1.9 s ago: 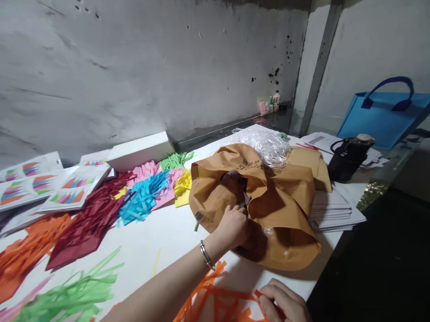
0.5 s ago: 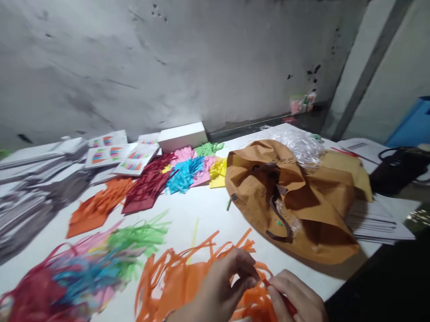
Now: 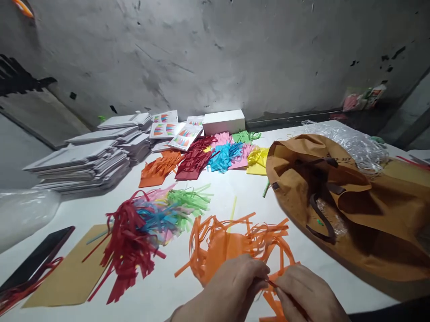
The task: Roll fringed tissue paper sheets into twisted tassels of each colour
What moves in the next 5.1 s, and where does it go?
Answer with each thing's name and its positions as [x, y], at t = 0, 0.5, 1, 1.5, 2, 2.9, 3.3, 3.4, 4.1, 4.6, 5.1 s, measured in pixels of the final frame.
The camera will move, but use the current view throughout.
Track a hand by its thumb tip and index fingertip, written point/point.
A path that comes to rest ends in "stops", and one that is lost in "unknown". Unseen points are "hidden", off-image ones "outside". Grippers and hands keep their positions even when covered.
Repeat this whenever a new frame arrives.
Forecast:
orange tissue paper tassel: [271, 286] [268, 291] [264, 296] [261, 292] [260, 289] [248, 303] [240, 308] [239, 307] [158, 219] stops
orange fringed tissue paper sheet: [230, 250] [230, 250] [230, 250] [230, 250] [230, 250] [230, 250] [230, 250] [230, 250] [234, 255] [234, 260] [235, 266]
left hand: [264, 283]/[265, 282] [258, 294]/[258, 291] [253, 296]/[258, 295] [248, 294]/[256, 291] [250, 283]/[251, 290] [226, 295]/[235, 300] [223, 304]/[229, 309] [219, 305]/[225, 313] [227, 306]/[233, 279] [221, 247]/[220, 233] [229, 296]/[236, 292]
right hand: [283, 286]/[275, 298] [277, 293]/[276, 312] [268, 292]/[269, 313] [263, 289]/[259, 302] [264, 287]/[259, 300] [243, 292]/[242, 304] [238, 300]/[236, 314] [237, 301]/[234, 318] [239, 291]/[234, 279] [238, 291]/[232, 278] [247, 292]/[237, 286]

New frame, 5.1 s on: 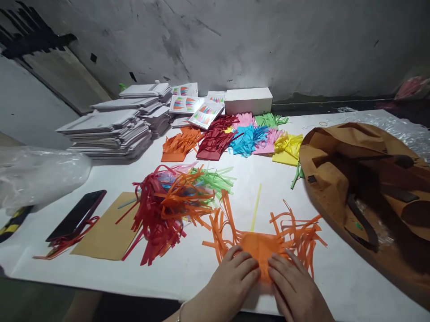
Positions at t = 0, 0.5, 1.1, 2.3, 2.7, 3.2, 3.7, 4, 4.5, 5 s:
orange fringed tissue paper sheet: [261, 252] [258, 261] [258, 256] [254, 260] [255, 264] [255, 262] [251, 261] [250, 261] [258, 265] [262, 265]
left hand: [258, 281]/[265, 278] [239, 252]/[239, 260] [248, 256]/[249, 250] [244, 260]/[247, 262] [242, 260]/[242, 266] [241, 254]/[245, 259] [244, 259]/[248, 263] [245, 256]/[247, 262] [244, 257]/[245, 263] [243, 254]/[248, 258]
right hand: [281, 283]/[268, 274] [273, 255]/[274, 267] [270, 271]/[258, 266] [261, 264]/[256, 264] [271, 267]/[265, 272] [270, 259]/[262, 255] [256, 262]/[252, 267] [253, 260]/[251, 267] [281, 271]/[273, 274] [279, 264]/[272, 264]

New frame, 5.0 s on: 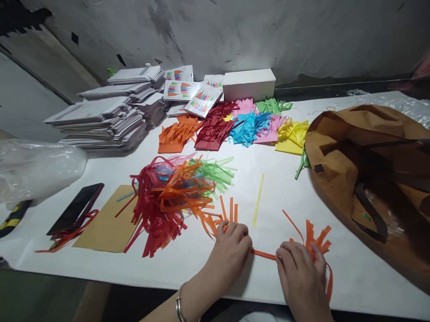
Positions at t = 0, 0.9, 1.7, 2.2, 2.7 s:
orange fringed tissue paper sheet: [264, 255] [299, 296] [364, 288] [391, 280] [392, 281]
left hand: [245, 245]/[250, 249] [306, 308]/[289, 299] [352, 274]/[370, 292] [410, 218]/[405, 229] [410, 209]/[404, 211]
right hand: [282, 255]/[274, 255] [316, 299]/[305, 299] [372, 295]/[355, 296] [422, 281]/[394, 283] [421, 282]/[394, 282]

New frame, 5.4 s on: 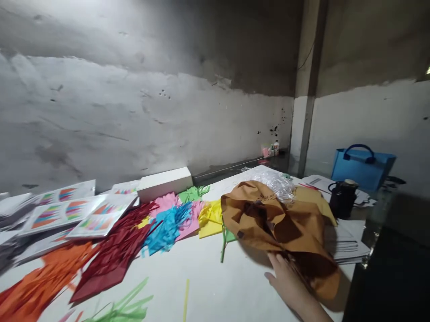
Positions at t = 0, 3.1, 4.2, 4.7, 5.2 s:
white ribbon string: hidden outside outside outside [208, 321]
right hand: [265, 279]/[260, 263] outside [204, 317]/[204, 321] outside [224, 255]/[225, 249]

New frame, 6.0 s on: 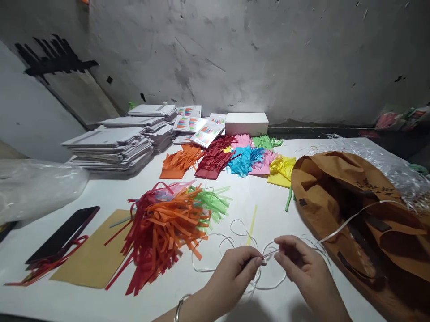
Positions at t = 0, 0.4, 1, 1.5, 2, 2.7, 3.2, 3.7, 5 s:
white ribbon string: [267, 257] [264, 265] [260, 269] [261, 269] [260, 270] [261, 275] [256, 271] [254, 270] [251, 266]
left hand: [263, 258]/[265, 272] [261, 274]/[259, 289] [257, 279]/[260, 295] [254, 283]/[262, 289] [258, 284]/[259, 287] [259, 290]/[263, 302] [245, 275]/[251, 285] [240, 274]/[246, 280] [231, 286]/[242, 279]
right hand: [274, 254]/[272, 251] [269, 273]/[266, 273] [259, 295]/[256, 298] [262, 299]/[255, 297] [264, 299]/[255, 295] [254, 315]/[260, 266] [243, 305]/[240, 295] [258, 292]/[253, 277] [247, 268]/[243, 284]

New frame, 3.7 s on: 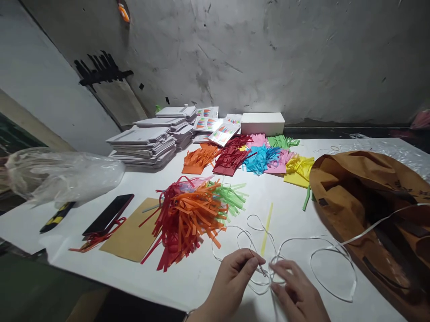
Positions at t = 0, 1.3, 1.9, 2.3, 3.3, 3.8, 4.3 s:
white ribbon string: [270, 264] [267, 258] [269, 261] [269, 264] [267, 262] [240, 228] [240, 228]
left hand: [261, 258]/[265, 267] [254, 267]/[262, 265] [257, 275]/[264, 281] [259, 280]/[260, 300] [258, 284]/[260, 296] unknown
right hand: [278, 280]/[271, 266] [268, 254]/[264, 269] unknown

